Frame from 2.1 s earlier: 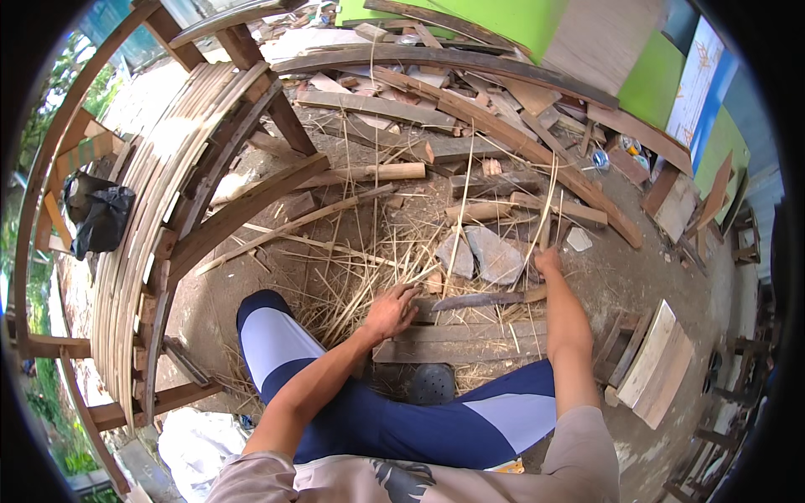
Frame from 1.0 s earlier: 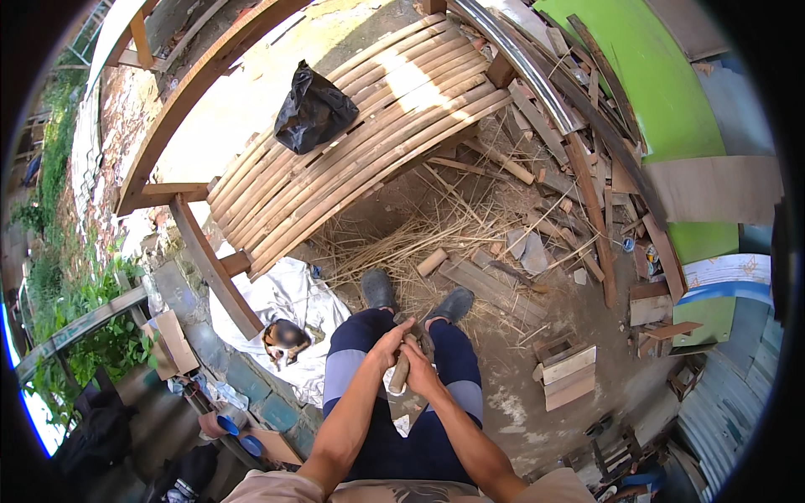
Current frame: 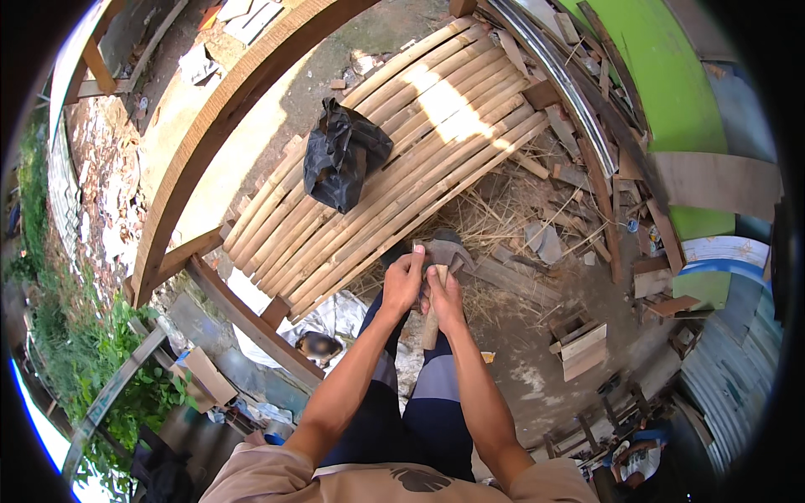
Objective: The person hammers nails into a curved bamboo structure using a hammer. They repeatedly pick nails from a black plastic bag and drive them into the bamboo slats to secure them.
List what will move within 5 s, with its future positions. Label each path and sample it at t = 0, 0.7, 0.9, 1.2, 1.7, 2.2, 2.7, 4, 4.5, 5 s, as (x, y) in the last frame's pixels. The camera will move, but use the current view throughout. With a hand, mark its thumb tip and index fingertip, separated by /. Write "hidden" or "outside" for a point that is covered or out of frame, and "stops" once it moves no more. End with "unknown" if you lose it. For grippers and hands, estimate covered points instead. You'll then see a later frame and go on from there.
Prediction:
claw hammer with wooden handle: (436, 289) (442, 181) (431, 153) (458, 134) (470, 147) (460, 157) (471, 147) (508, 157) (499, 148) (480, 140)
black plastic bag of nails: (343, 157) (374, 138) (403, 136) (432, 108) (416, 109) (407, 120) (417, 110) (453, 104) (438, 106) (436, 124)
left hand: (419, 248)/(422, 265) (360, 137)/(357, 145) (393, 126)/(392, 135) (407, 87)/(411, 100) (356, 126)/(329, 104) (357, 127)/(345, 102) (357, 117)/(353, 95) (410, 84)/(417, 69) (428, 130)/(430, 113) (411, 144)/(427, 116)
right hand: (431, 267)/(426, 276) (420, 173)/(430, 166) (403, 147)/(422, 140) (437, 124)/(447, 123) (453, 139)/(462, 142) (444, 149)/(460, 145) (451, 141)/(476, 140) (489, 142)/(504, 135) (473, 131)/(478, 129) (463, 131)/(482, 128)

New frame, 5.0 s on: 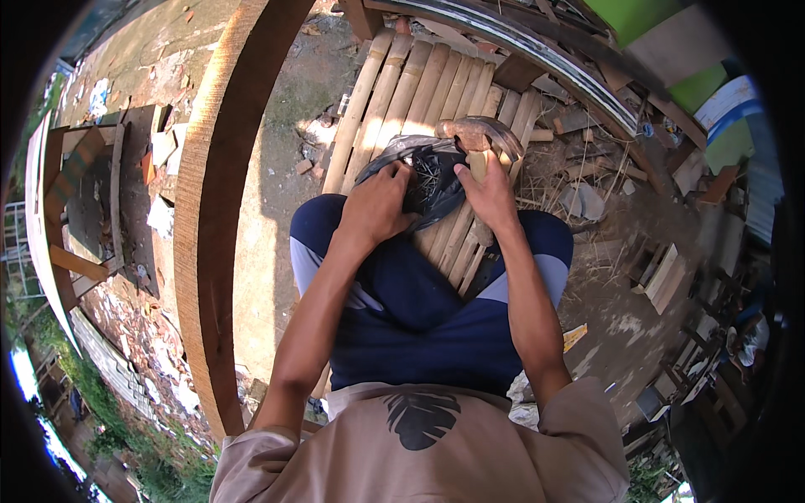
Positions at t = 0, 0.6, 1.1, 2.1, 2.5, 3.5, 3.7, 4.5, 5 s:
claw hammer with wooden handle: (478, 163) (468, 154) (454, 157) (469, 157) (470, 158) (481, 170) (468, 186) (471, 157) (476, 152)
black plastic bag of nails: (424, 181) (421, 173) (413, 176) (415, 179) (416, 179) (416, 183) (413, 196) (417, 181) (421, 182)
left hand: (411, 215)/(409, 175) (409, 181)/(405, 147) (401, 168)/(396, 156) (402, 166)/(403, 156) (400, 160)/(401, 153) (401, 191)/(392, 186) (421, 210)/(408, 201) (436, 196)/(432, 175) (427, 199)/(432, 179)
right hand: (455, 166)/(472, 147) (452, 158)/(462, 146) (443, 160)/(456, 143) (447, 160)/(458, 152) (445, 161)/(458, 153) (455, 164)/(462, 159) (445, 190)/(449, 185) (450, 168)/(463, 153) (458, 163)/(465, 150)

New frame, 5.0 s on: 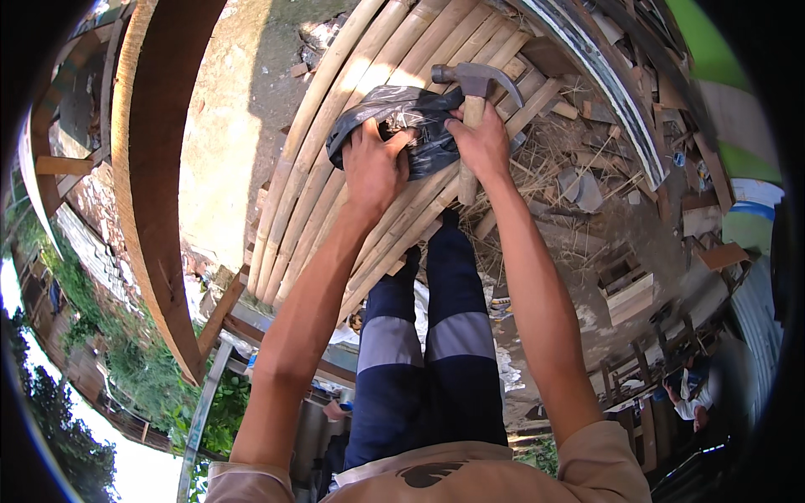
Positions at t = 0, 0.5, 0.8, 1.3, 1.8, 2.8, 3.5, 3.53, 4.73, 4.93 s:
claw hammer with wooden handle: (473, 116) (473, 116) (472, 116) (475, 113) (477, 112) (478, 114) (499, 168) (496, 153) (442, 111) (442, 111)
black plastic bag of nails: (402, 130) (398, 131) (397, 134) (397, 130) (400, 130) (399, 130) (400, 175) stops
left hand: (401, 152)/(412, 132) (416, 151)/(402, 138) (417, 154)/(404, 132) (404, 146)/(401, 128) (402, 146)/(400, 136) (391, 165)/(384, 161) (345, 40)/(338, 37) (345, 41)/(339, 39) (347, 51)/(342, 50) (345, 52)/(342, 52)
right hand: (448, 122)/(462, 109) (449, 121)/(461, 111) (447, 121)/(460, 110) (447, 120)/(459, 108) (450, 119)/(460, 108) (450, 119)/(462, 110) (470, 166)/(488, 163) (468, 152)/(486, 147) outside outside

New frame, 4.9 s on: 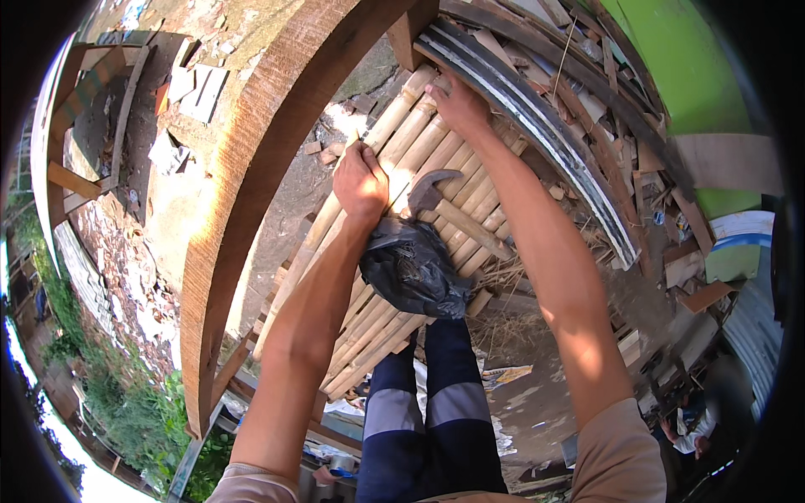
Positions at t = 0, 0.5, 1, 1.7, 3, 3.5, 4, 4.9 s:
left hand: (369, 148)/(365, 147) (373, 144)/(367, 130) (374, 140)/(366, 126) (371, 142)/(366, 137) (373, 140)/(366, 125) (373, 142)/(364, 129) stops
right hand: (421, 86)/(443, 65) (425, 87)/(451, 68) (426, 83)/(447, 62) (431, 75)/(455, 37) (459, 94)/(468, 81) (484, 101)/(492, 90) (491, 135)/(505, 113) (490, 107)/(496, 95)

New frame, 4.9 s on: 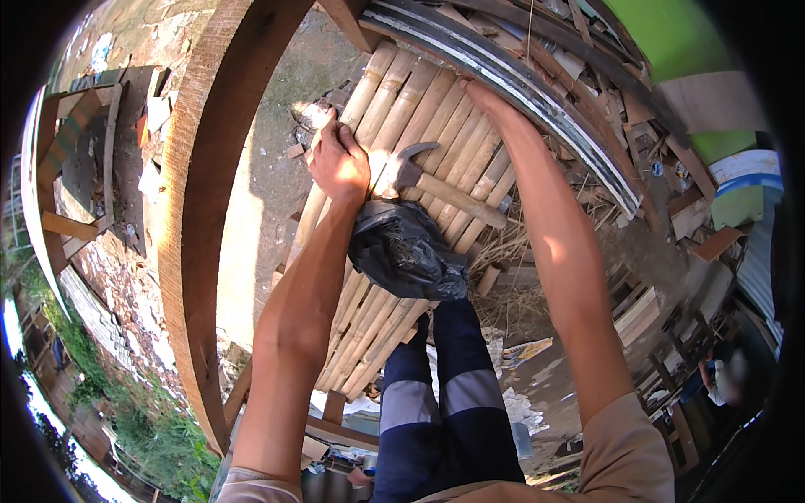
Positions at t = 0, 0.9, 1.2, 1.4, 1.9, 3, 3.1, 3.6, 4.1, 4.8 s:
small metal nail: hidden hidden hidden hidden hidden (359, 140) (361, 136) (358, 73) (369, 69) (369, 71)
left hand: (346, 128)/(340, 123) (345, 130)/(338, 122) (344, 129)/(338, 124) (345, 128)/(339, 122) (346, 127)/(340, 123) (361, 147)/(356, 139) (364, 145)/(359, 137) (361, 73)/(354, 72) (370, 71)/(366, 68) (370, 74)/(365, 69)
right hand: (460, 77)/(464, 64) (439, 58)/(444, 46) (422, 61)/(425, 51) (423, 62)/(427, 52) (424, 61)/(430, 48) (360, 137)/(364, 138) (365, 136)/(370, 133) (428, 193)/(443, 176) stops

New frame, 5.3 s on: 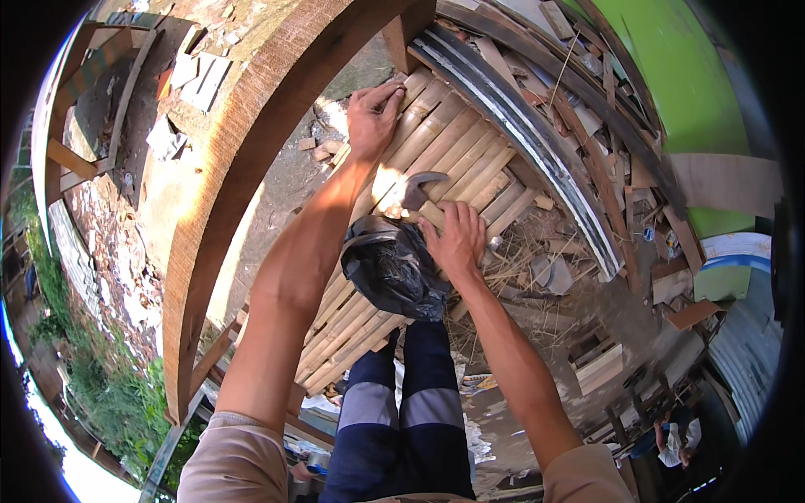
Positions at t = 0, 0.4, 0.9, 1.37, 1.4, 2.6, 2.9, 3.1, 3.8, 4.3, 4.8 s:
claw hammer with wooden handle: (433, 213) (431, 212) (439, 178) (429, 117) (429, 116) (429, 112) (433, 117) (428, 114) (428, 114) stops
right hand: (424, 220)/(441, 206) (427, 222)/(441, 205) (436, 188)/(450, 168) (429, 122)/(447, 96) stops

